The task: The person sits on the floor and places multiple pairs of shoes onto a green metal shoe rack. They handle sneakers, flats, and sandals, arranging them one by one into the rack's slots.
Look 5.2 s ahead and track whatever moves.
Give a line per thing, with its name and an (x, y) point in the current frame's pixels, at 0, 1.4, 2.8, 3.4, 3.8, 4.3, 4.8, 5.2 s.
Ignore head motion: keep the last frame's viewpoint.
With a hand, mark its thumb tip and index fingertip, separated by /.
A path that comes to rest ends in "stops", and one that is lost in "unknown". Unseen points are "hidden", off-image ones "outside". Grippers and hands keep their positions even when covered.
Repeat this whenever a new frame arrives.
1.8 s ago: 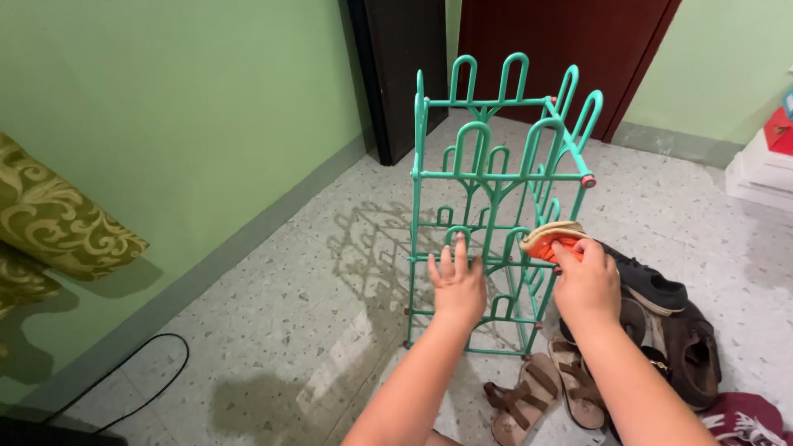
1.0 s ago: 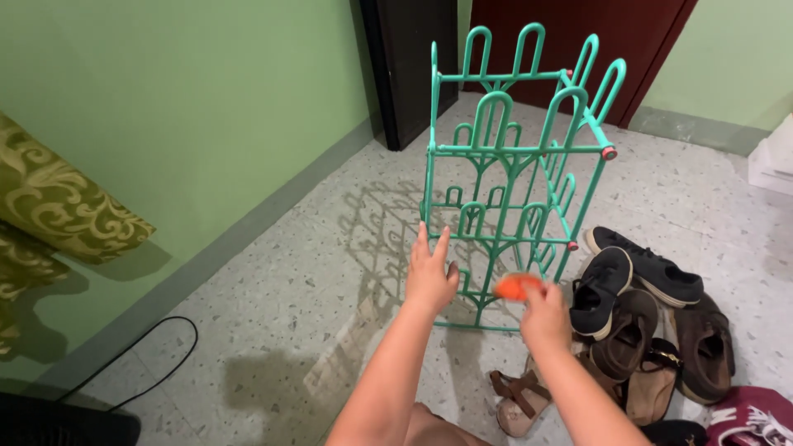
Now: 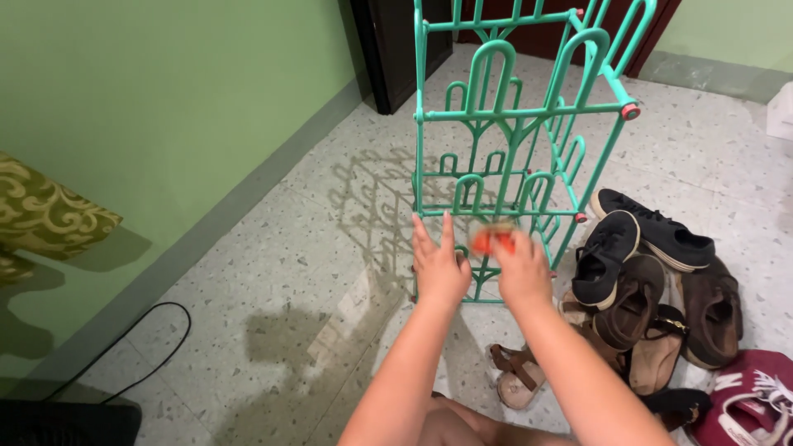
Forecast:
orange cloth: (493, 240) (563, 238) (641, 343) outside outside stops
red sneaker: (743, 399) (743, 399) (743, 399) (743, 399) (743, 399) (743, 399) (750, 384) (714, 384)
red sneaker: hidden outside outside outside outside outside outside (771, 423)
left hand: (459, 257)/(446, 214) (489, 296)/(473, 260) (601, 376)/(605, 323) (693, 441)/(705, 411) (680, 440)/(678, 426) (727, 444)/(735, 424) (712, 442)/(728, 411) (665, 426)/(672, 423)
right hand: (507, 258)/(492, 241) (569, 259)/(569, 234) (661, 362)/(655, 329) outside/(746, 432) outside/(722, 414) outside/(772, 429) outside/(742, 437) outside/(720, 445)

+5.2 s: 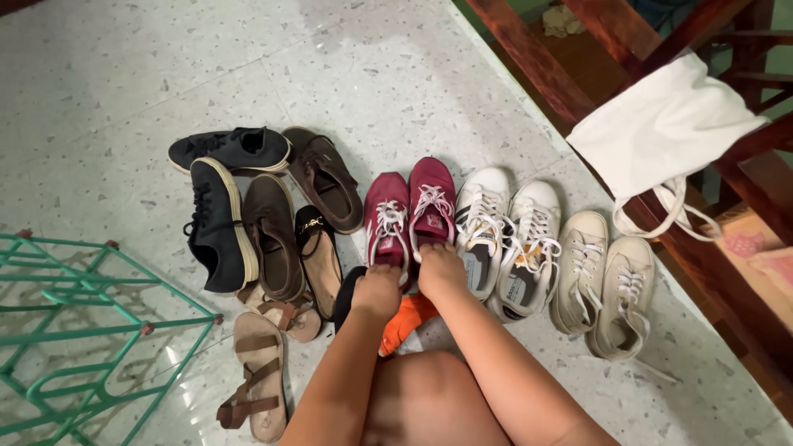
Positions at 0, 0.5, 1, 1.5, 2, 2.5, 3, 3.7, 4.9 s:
red sneaker: (387, 223) (371, 213) outside outside outside outside outside outside (192, 443)
red sneaker: (432, 204) (426, 165) (243, 325) outside outside (211, 390) outside outside outside
left hand: (394, 288)/(397, 277) (386, 280)/(378, 255) outside/(202, 363) outside outside outside outside outside outside
right hand: (431, 268)/(426, 256) (421, 246)/(422, 227) (266, 377)/(241, 336) outside outside (246, 396)/(220, 333) outside/(112, 401) (84, 437)/(59, 371) outside/(20, 443)

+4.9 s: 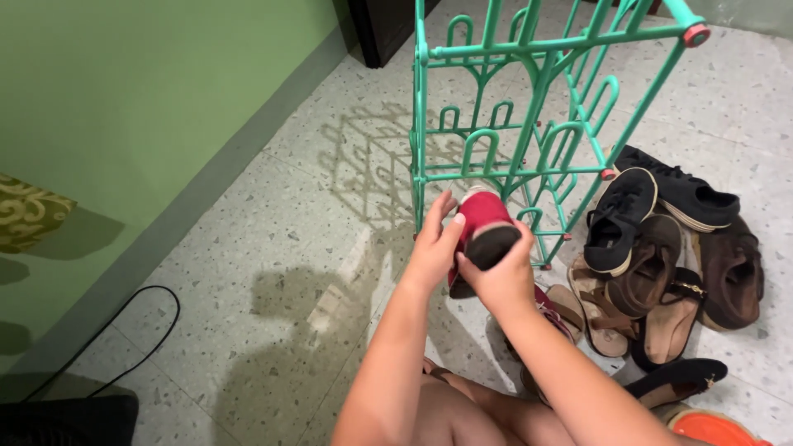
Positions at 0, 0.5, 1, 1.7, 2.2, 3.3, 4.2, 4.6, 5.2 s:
green shoe rack: (520, 124) (520, 124) (520, 124) (520, 124) (520, 124) (527, 125) (469, 110) (525, 118) (515, 147)
red sneaker: (549, 320) (549, 320) (540, 336) (562, 315) (553, 259) (547, 252) (394, 226) stops
red sneaker: (481, 235) (469, 236) (393, 167) stops
left hand: (459, 219)/(447, 193) (473, 243)/(459, 213) (521, 288)/(523, 263) (557, 346)/(537, 284) (553, 298)/(502, 240) (556, 263)/(542, 224) (505, 257)/(498, 247) (457, 249)/(449, 233) (510, 297)/(469, 253)
right hand: (458, 262)/(519, 223) (454, 261)/(499, 229) (525, 370)/(542, 355) (558, 282)/(568, 260) (537, 268)/(589, 226) (587, 200)/(593, 185) (514, 195)/(516, 186) (517, 219)/(527, 216) (532, 274)/(541, 246)

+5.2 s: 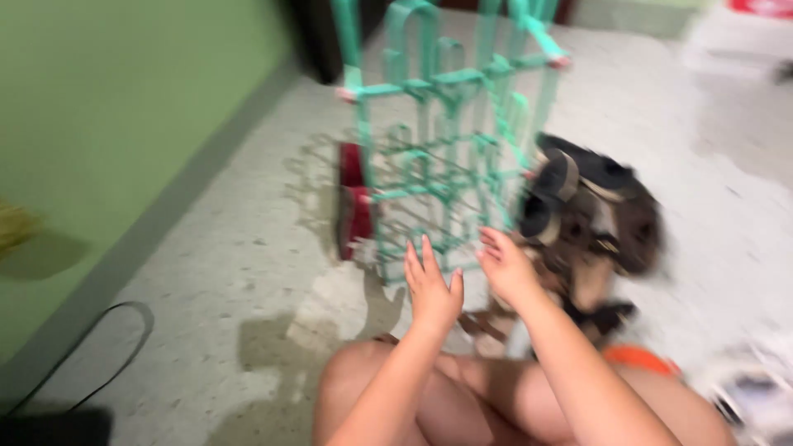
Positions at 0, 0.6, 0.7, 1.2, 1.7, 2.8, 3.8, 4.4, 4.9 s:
brown sneaker: (570, 235) (570, 235) (570, 235) (570, 235) (570, 231) (593, 241) (428, 257) (416, 254) (417, 270)
left hand: (460, 272)/(422, 239) (608, 307)/(604, 260) (615, 305)/(612, 260) (566, 288)/(563, 251) (560, 286)/(568, 267) (600, 217)/(589, 213) (400, 251)/(405, 235) (454, 254)/(440, 229) (590, 253)/(588, 222)
right hand: (479, 253)/(484, 229) (630, 296)/(631, 274) (640, 297)/(639, 278) (582, 242)/(584, 233) (594, 261)/(594, 256) (571, 265)/(611, 210) (406, 251)/(440, 218) (467, 255)/(488, 226) (598, 239)/(619, 224)

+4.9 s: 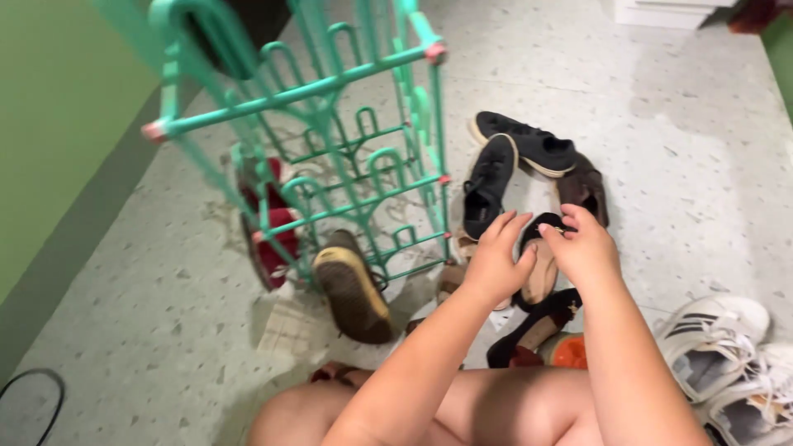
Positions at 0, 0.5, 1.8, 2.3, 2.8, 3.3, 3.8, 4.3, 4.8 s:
green shoe rack: (328, 149) (328, 149) (328, 149) (328, 149) (328, 149) (328, 149) (361, 129) (319, 114) (328, 122)
brown sneaker: (584, 188) (594, 195) (535, 289) (416, 287) (405, 254) (398, 268) (285, 260) stops
left hand: (533, 249)/(528, 215) (570, 257)/(569, 224) (532, 312)/(516, 243) (438, 299)/(391, 246) (387, 236)/(369, 216) (352, 228)/(351, 214) (383, 224)/(376, 217) (327, 220)/(323, 208) (372, 247)/(348, 233)
right hand: (543, 229)/(566, 208) (579, 236)/(596, 225) (535, 268)/(543, 237) (417, 298)/(471, 239) (397, 265)/(447, 218) (401, 261)/(448, 216) (444, 216)/(484, 184) (408, 236)/(410, 214) (426, 187)/(439, 161)

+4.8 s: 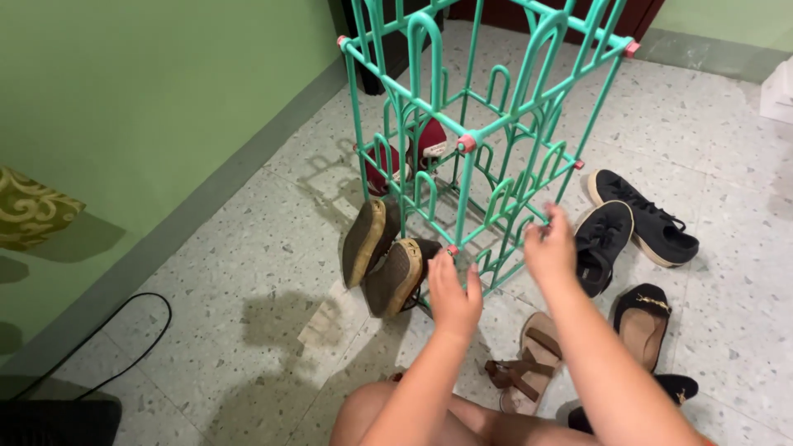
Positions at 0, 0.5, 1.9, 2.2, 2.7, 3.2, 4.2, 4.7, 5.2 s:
green shoe rack: (471, 149) (471, 151) (478, 179) stops
brown strappy sandal: (528, 365) (528, 365) (528, 365) (543, 349) (542, 346) (591, 372) (493, 320) (495, 285) (487, 289)
brown strappy sandal: (577, 337) (577, 337) (577, 337) (563, 321) (561, 320) (591, 332) (584, 355) stops
left hand: (471, 269)/(452, 250) (446, 262)/(433, 240) (541, 367)/(538, 344) (525, 413)/(527, 380) (517, 390)/(522, 381) (556, 350)/(552, 337) (486, 287)/(483, 272) (494, 255)/(486, 240) (481, 259)/(481, 255)
right hand: (530, 228)/(549, 207) (558, 185)/(579, 164) (573, 318)/(575, 305) (570, 355)/(571, 340) (561, 352)/(573, 340) (608, 329)/(616, 309) (491, 325)/(540, 296) (490, 302)/(538, 278) (485, 298)/(519, 269)

